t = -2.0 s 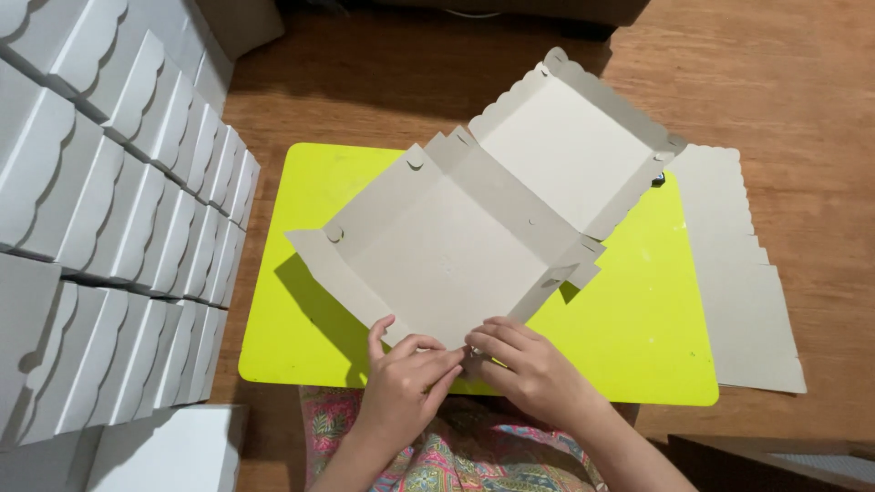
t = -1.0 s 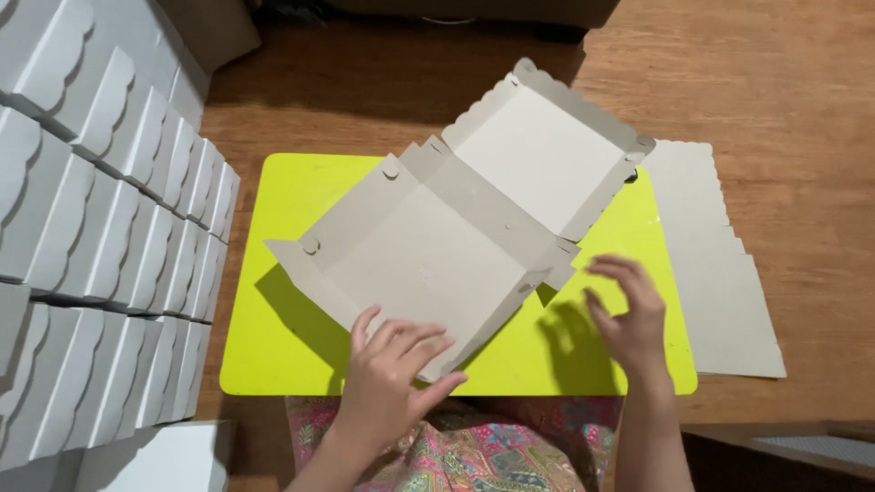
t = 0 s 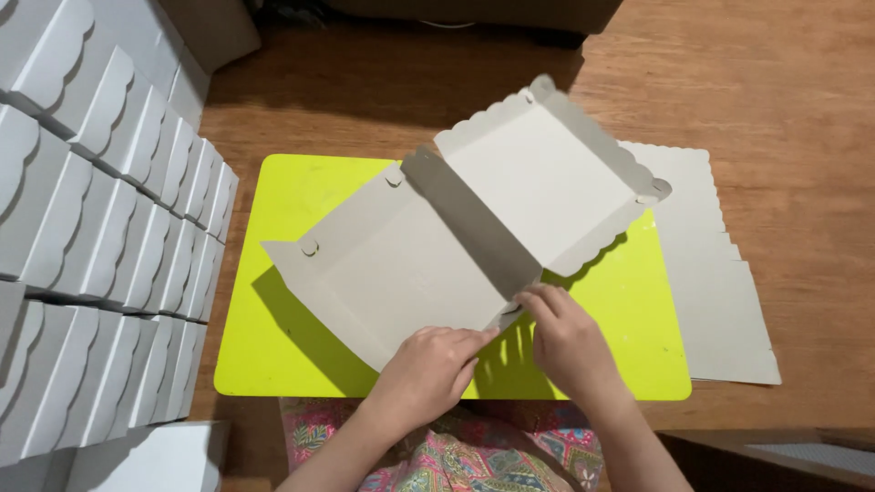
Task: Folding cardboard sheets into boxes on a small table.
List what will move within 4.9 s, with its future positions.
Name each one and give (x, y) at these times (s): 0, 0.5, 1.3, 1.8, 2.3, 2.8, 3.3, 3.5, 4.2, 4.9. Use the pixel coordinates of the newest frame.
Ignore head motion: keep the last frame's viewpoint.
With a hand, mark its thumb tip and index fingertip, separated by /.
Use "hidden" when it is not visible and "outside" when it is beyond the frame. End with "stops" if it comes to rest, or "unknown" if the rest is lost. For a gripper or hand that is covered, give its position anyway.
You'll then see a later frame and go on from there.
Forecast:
left hand: (474, 360)/(496, 333) (505, 295)/(501, 271) (528, 280)/(526, 284) (505, 289)/(519, 276) (512, 291)/(526, 280) (515, 295)/(529, 284) (514, 305)/(527, 294) (516, 300)/(525, 293) (514, 296)/(518, 292) (511, 299)/(511, 297)
right hand: (550, 320)/(522, 297) (522, 317)/(514, 320) (513, 322)/(508, 323) (533, 307)/(527, 300) (528, 295)/(530, 299) (525, 295)/(527, 297) stops

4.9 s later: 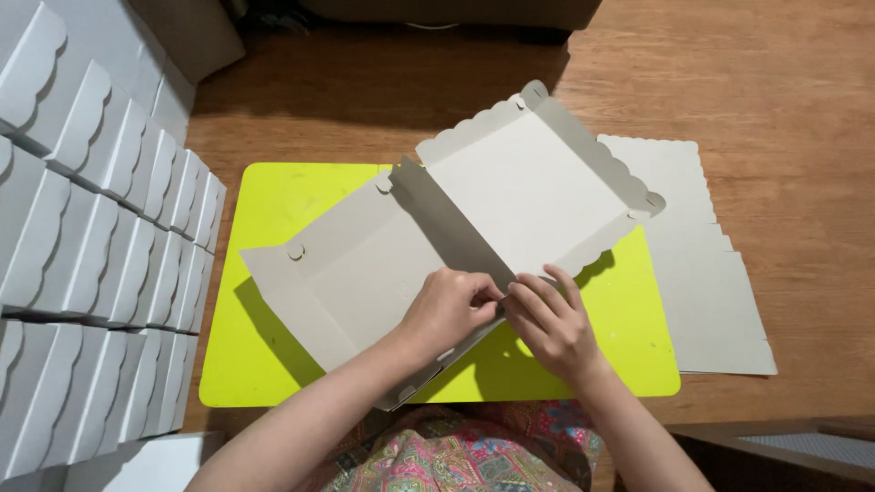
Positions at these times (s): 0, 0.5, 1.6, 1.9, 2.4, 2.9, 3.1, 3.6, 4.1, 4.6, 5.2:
gray cardboard box with scalloped lid: (454, 235) (454, 235) (456, 235) (453, 235) (451, 238) (454, 244) (445, 234) (422, 236) (439, 241) (442, 250) (432, 236)
left hand: (495, 302)/(496, 300) (496, 290)/(503, 289) (494, 301)/(501, 292) (494, 302)/(501, 292) (481, 320)/(486, 286) (269, 236)/(264, 210) (266, 282)/(280, 267) (446, 424)/(459, 407) (434, 365)/(455, 337) (388, 319)/(402, 318) (403, 294)/(412, 283)
right hand: (507, 303)/(505, 303) (503, 298)/(502, 298) (504, 298)/(503, 302) (500, 296)/(500, 300) (503, 303)/(501, 287) (513, 305)/(519, 313) (523, 287)/(521, 291) (520, 337)/(494, 300) (563, 371)/(560, 367) (542, 355)/(544, 324) (538, 365)/(533, 332)

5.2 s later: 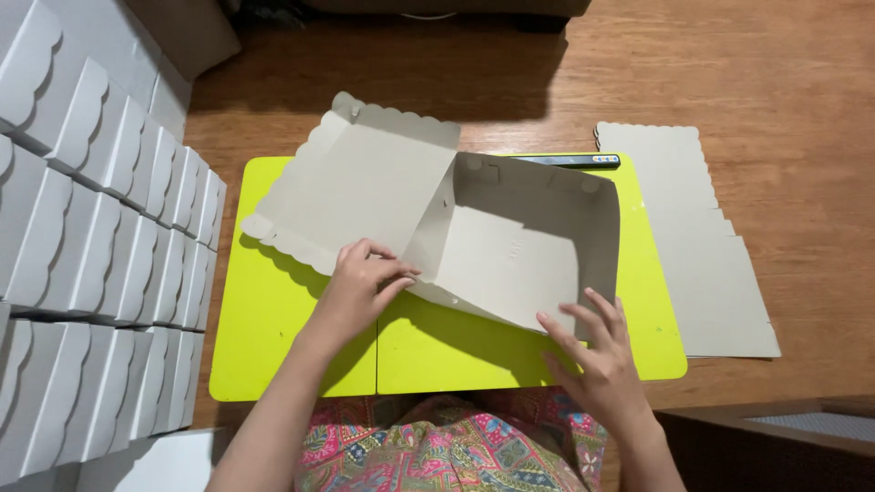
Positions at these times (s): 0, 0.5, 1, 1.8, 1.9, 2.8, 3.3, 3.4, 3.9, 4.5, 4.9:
gray cardboard box with scalloped lid: (437, 225) (435, 227) (417, 246) (412, 238) (413, 239) (411, 237) (404, 240) (408, 241) (408, 242) (402, 249) (397, 249)
left hand: (411, 284)/(419, 273) (417, 287)/(413, 279) (484, 323)/(480, 315) (544, 315)/(559, 312) (546, 315)/(560, 315) (528, 318)/(561, 302) (512, 320)/(560, 303) (514, 320)/(562, 303) (518, 329)/(562, 315) (545, 341)/(551, 325) (524, 349)/(533, 330)
right hand: (547, 351)/(542, 318) (571, 339)/(556, 332) (548, 333)/(555, 327) (563, 324)/(553, 324) (559, 324)/(553, 326) (561, 317)/(564, 325) (555, 320)/(556, 320) (556, 319)/(559, 321) (558, 325)/(559, 326) (555, 319)/(563, 333) (548, 328)/(557, 328)

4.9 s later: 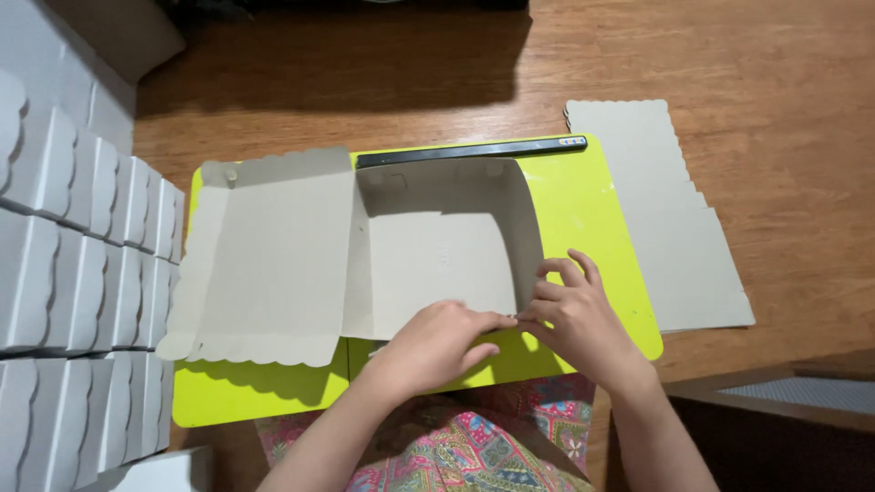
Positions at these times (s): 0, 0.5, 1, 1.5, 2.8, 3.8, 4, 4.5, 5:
gray cardboard box with scalloped lid: (360, 254) (361, 252) (357, 252) (376, 248) (379, 246) (392, 252) (394, 255) (378, 264) (385, 262)
left hand: (495, 348)/(504, 327) (335, 366)/(327, 336) (340, 334)/(352, 320) (393, 320)/(397, 323) (413, 334)/(418, 320) (419, 339)/(419, 326) (420, 331)/(430, 324) (277, 396)/(219, 329) (201, 382)/(209, 377)
right hand: (522, 322)/(530, 322) (524, 324)/(525, 328) (391, 345)/(393, 347) (407, 345)/(419, 348) (416, 321)/(418, 325) (427, 305)/(433, 313) (431, 321)/(432, 321) (425, 350)/(425, 335) (248, 395)/(254, 396)

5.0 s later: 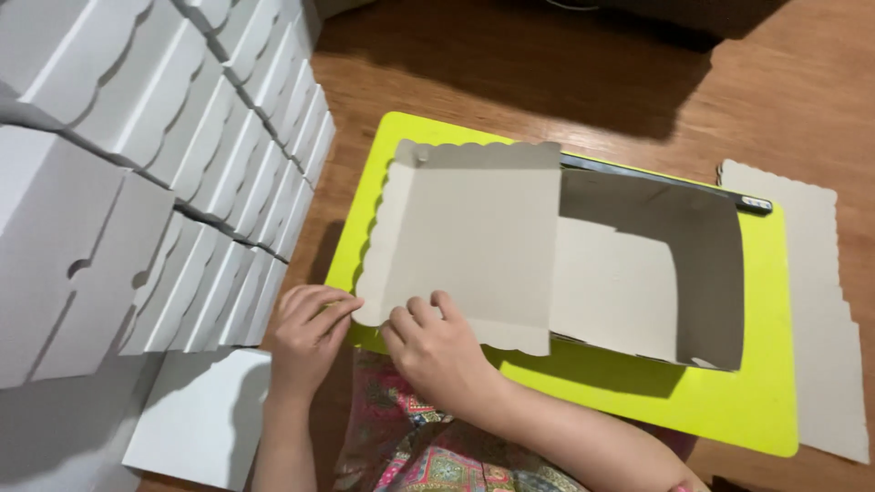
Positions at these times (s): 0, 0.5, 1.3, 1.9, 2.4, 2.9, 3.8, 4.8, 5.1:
gray cardboard box with scalloped lid: (554, 257) (575, 256) (613, 253) (606, 251) (608, 251) (615, 248) (612, 249) (604, 256) (567, 299)
left hand: (349, 304)/(360, 302) (427, 330)/(424, 314) (495, 350)/(522, 336) (491, 338)/(501, 322) (513, 348)/(524, 338) (505, 352)/(513, 343) (514, 365)/(517, 345) (435, 363)/(436, 291) (354, 264)/(375, 189)
right hand: (396, 332)/(398, 335) (433, 364)/(430, 349) (499, 358)/(504, 354) (501, 355)/(501, 340) (508, 354)/(511, 348) (506, 353)/(511, 347) (520, 361)/(524, 361) (519, 370)/(512, 371) (561, 489)/(510, 473)

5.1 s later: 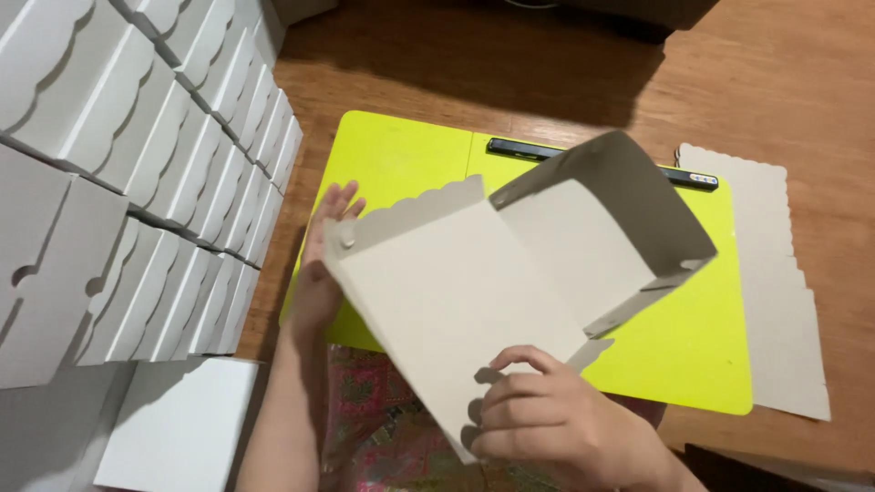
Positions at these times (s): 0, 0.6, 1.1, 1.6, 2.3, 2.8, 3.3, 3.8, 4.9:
gray cardboard box with scalloped lid: (520, 280) (501, 273) (531, 229) (530, 221) (535, 224) (532, 215) (515, 212) (513, 209) (503, 216)
left hand: (312, 260)/(335, 187) (438, 401)/(438, 400) (625, 355)/(627, 351) (637, 365)/(641, 367) (656, 351)/(676, 328) (659, 339)/(672, 336) (631, 334)/(640, 336) (631, 338)/(640, 337) (627, 330)/(640, 335)
right hand: (513, 460)/(469, 451) (706, 332)/(676, 339) (680, 400)/(694, 378) (674, 362)/(680, 357) (690, 376)/(677, 367) (667, 350)/(674, 357) (642, 352)/(645, 350) (644, 344)/(644, 344) (642, 352)/(642, 343)

